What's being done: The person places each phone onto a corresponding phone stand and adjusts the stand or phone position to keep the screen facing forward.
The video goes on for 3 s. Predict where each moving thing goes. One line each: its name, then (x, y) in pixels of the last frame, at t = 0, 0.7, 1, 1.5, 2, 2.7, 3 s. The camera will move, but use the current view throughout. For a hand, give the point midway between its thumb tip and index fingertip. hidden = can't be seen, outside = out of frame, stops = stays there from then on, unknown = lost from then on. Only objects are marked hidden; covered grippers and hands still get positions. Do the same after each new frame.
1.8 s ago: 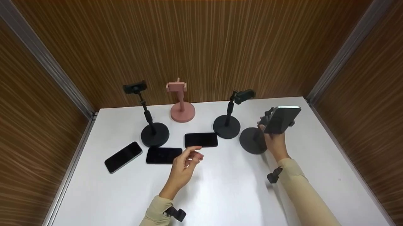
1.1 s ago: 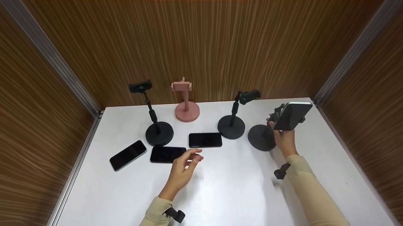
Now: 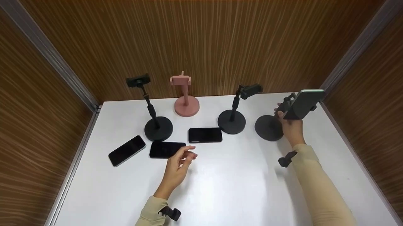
left hand: (198, 150) (191, 150) (190, 149) (187, 148) (187, 148) (191, 148) unknown
right hand: (283, 106) (286, 103) (285, 105) (286, 115) (275, 114) (249, 104) unknown

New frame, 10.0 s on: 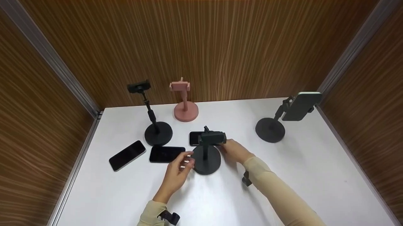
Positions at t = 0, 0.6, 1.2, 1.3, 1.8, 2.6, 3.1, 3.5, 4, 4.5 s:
black smartphone: (197, 139) (215, 142) (228, 142) (228, 142) (233, 146) (235, 148) stops
left hand: (198, 155) (198, 154) (198, 154) (198, 154) (200, 154) (201, 154) (201, 154) (202, 152) (201, 147) (198, 138)
right hand: (221, 143) (229, 148) (238, 150) (239, 151) (243, 157) (245, 166) (247, 159) (248, 150) (246, 147) (243, 147)

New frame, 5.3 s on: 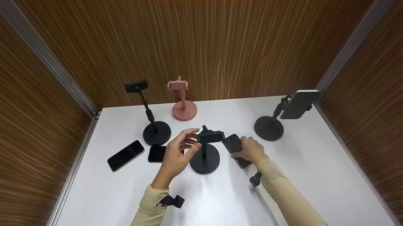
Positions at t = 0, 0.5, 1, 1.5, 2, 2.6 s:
right hand: (240, 148) (242, 144) (242, 145) (242, 143) (244, 138) unknown

